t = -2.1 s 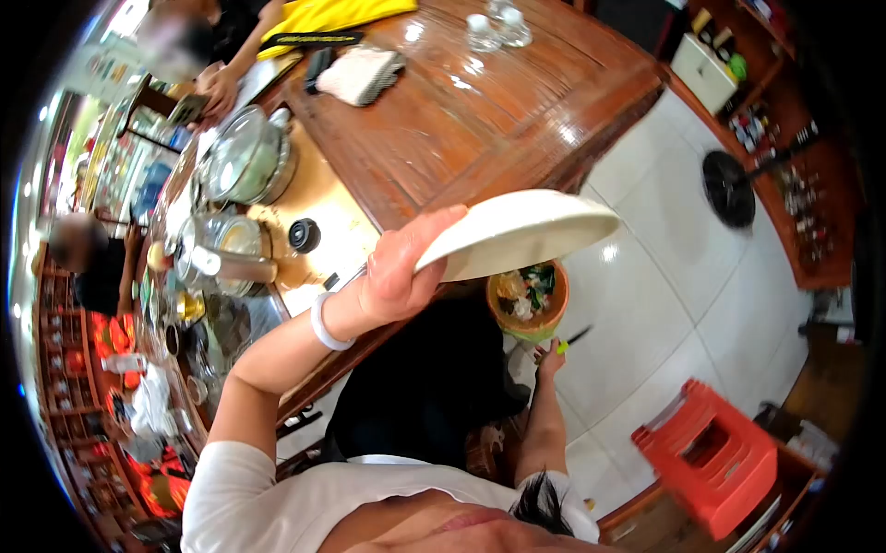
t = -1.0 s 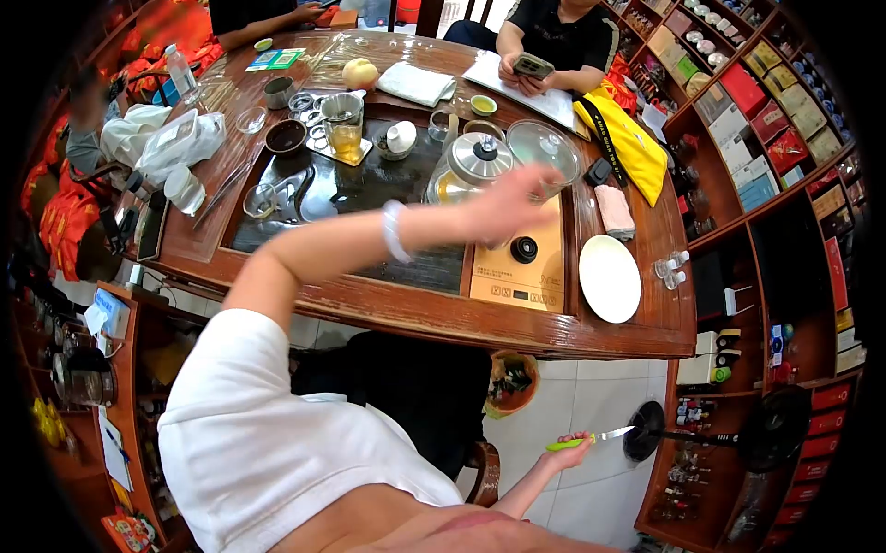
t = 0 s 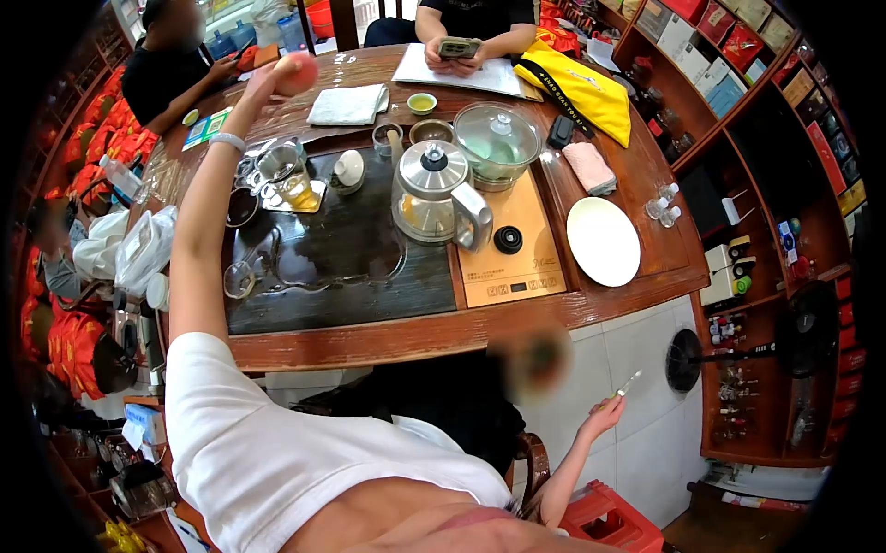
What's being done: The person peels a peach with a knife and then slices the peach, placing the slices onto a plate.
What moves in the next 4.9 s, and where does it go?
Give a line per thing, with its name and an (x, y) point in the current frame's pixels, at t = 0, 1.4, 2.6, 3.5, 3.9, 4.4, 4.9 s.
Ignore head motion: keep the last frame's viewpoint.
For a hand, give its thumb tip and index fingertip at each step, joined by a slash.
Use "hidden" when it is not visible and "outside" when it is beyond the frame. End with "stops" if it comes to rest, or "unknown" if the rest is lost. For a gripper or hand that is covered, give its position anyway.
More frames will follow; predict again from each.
green-handled paring knife: (620, 394) hidden hidden (634, 366) stops
peach: (295, 73) (639, 355) (633, 350) (636, 356) stops
left hand: (298, 62)/(293, 70) (628, 374)/(647, 340) (622, 378)/(642, 330) (635, 364)/(641, 335) (630, 367)/(639, 337) stops
right hand: (616, 397)/(614, 393) (630, 372)/(618, 374) (639, 369)/(610, 377) stops

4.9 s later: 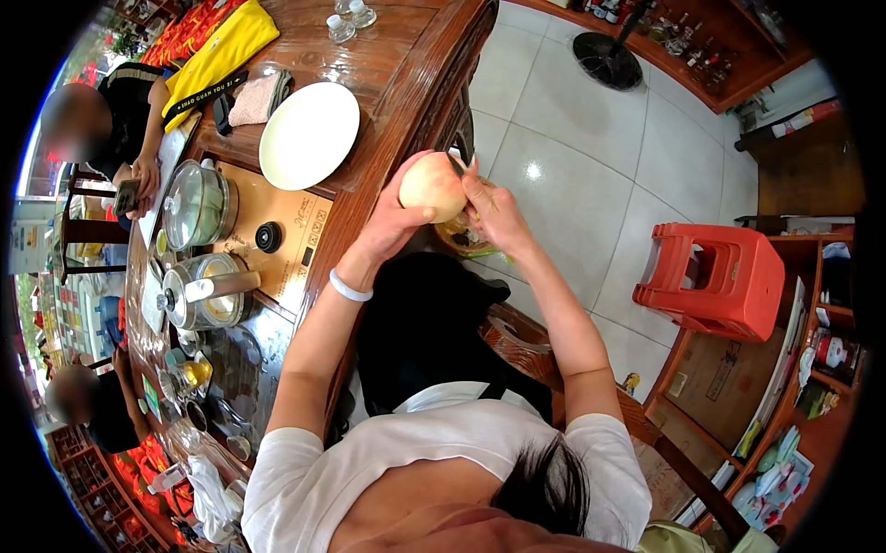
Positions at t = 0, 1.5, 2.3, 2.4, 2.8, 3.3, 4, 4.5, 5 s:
left hand: (432, 212)/(432, 153) (431, 205)/(411, 146) (431, 220)/(426, 156) (435, 215)/(427, 155) (438, 210)/(421, 157) (450, 216)/(418, 152) (439, 210)/(424, 154) (436, 203)/(429, 162) (451, 212)/(419, 158)
right hand: (466, 177)/(467, 211) (457, 186)/(473, 204) (458, 187)/(470, 227) (460, 184)/(467, 220) (452, 189)/(468, 206) (454, 187)/(462, 202) stops

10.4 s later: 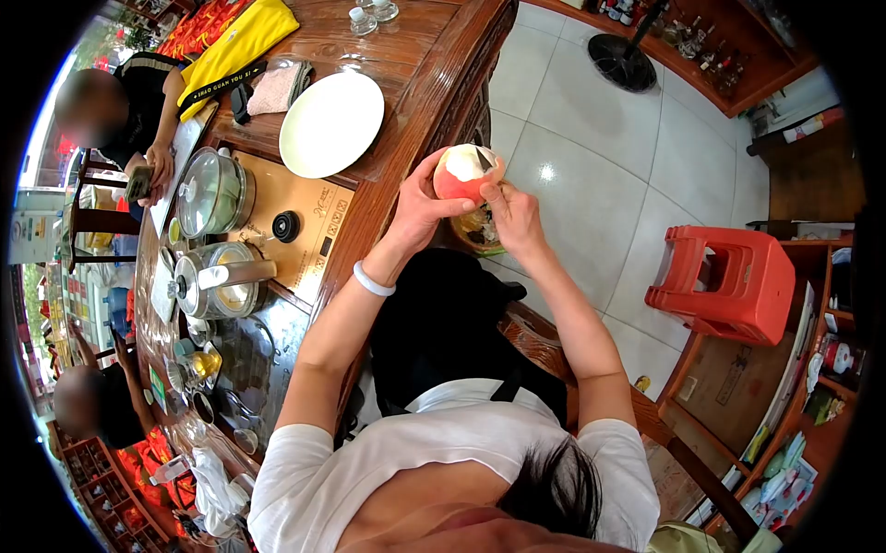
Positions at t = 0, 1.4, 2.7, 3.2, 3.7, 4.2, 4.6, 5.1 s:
left hand: (473, 204)/(457, 151) (471, 198)/(444, 150) (475, 198)/(439, 155) (470, 192)/(451, 149) (473, 195)/(446, 154) (478, 196)/(445, 164) (477, 195)/(442, 165) (457, 185)/(449, 149)
right hand: (478, 186)/(494, 208) (476, 187)/(493, 193) (476, 177)/(488, 183) (483, 175)/(491, 184) (480, 177)/(484, 181) (476, 184)/(478, 194) (474, 188)/(482, 205) (484, 178)/(490, 193)

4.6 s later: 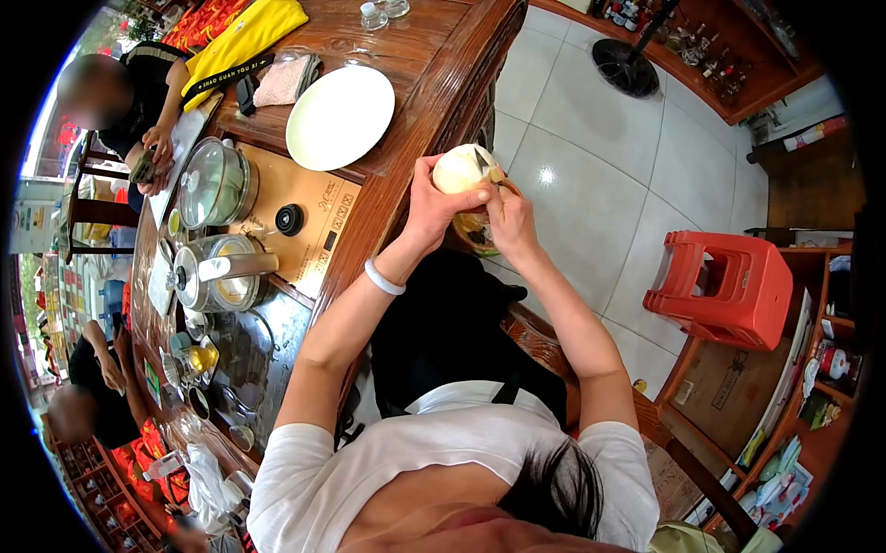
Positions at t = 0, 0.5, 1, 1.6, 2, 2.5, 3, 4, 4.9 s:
green-handled paring knife: (486, 169) (495, 161) (496, 163) (505, 164) (496, 168) stops
left hand: (486, 192)/(452, 162) (467, 181)/(459, 146) (485, 197)/(448, 144) (478, 194)/(459, 149) (484, 200)/(461, 156) (478, 190)/(451, 152) (484, 195)/(458, 154) (484, 195)/(456, 152) (483, 199)/(475, 154)
right hand: (484, 185)/(490, 203) (494, 175)/(498, 191) (484, 177)/(497, 192) (503, 173)/(502, 193) (493, 180)/(493, 197) (495, 177)/(501, 192) (493, 180)/(494, 191) (488, 181)/(494, 184) (491, 183)/(503, 196)

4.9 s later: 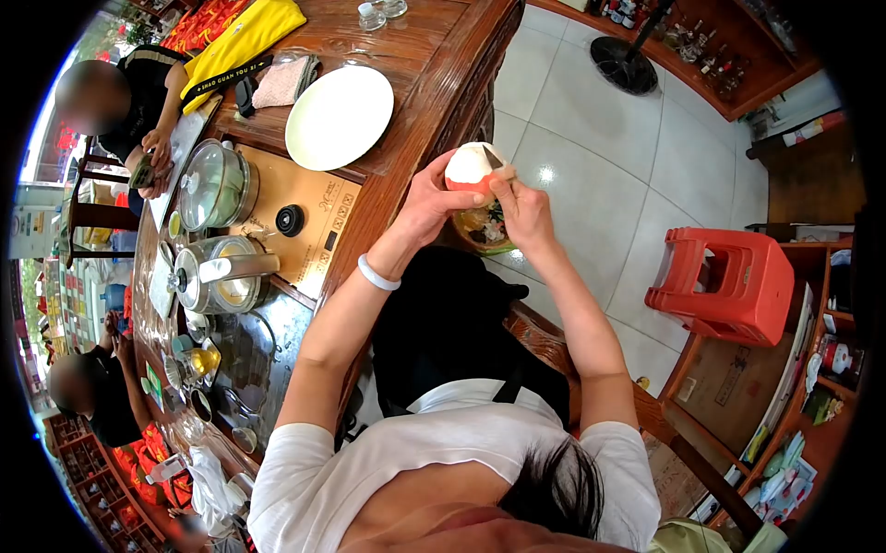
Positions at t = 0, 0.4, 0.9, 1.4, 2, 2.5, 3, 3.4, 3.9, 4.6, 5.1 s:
green-handled paring knife: (498, 166) (499, 165) (492, 166) (496, 165) (498, 165) (493, 169) (498, 167) (501, 169) (488, 164) (518, 152) (529, 161)
left hand: (483, 196)/(475, 152) (486, 196)/(471, 151) (483, 194)/(461, 147) (488, 199)/(469, 150) (484, 198)/(459, 150) (485, 197)/(463, 152) (484, 195)/(458, 156) (487, 192)/(452, 158) (485, 189)/(447, 158) (482, 186)/(466, 155) (455, 168)/(473, 158)
right hand: (492, 180)/(504, 194) (486, 183)/(502, 184) (488, 182)/(493, 173) (489, 182)/(496, 191) (496, 180)/(499, 191) (489, 182)/(493, 180) (489, 183)/(500, 184) (484, 181)/(505, 192) (491, 176)/(501, 187) (523, 163)/(514, 189) (507, 169)/(525, 175)

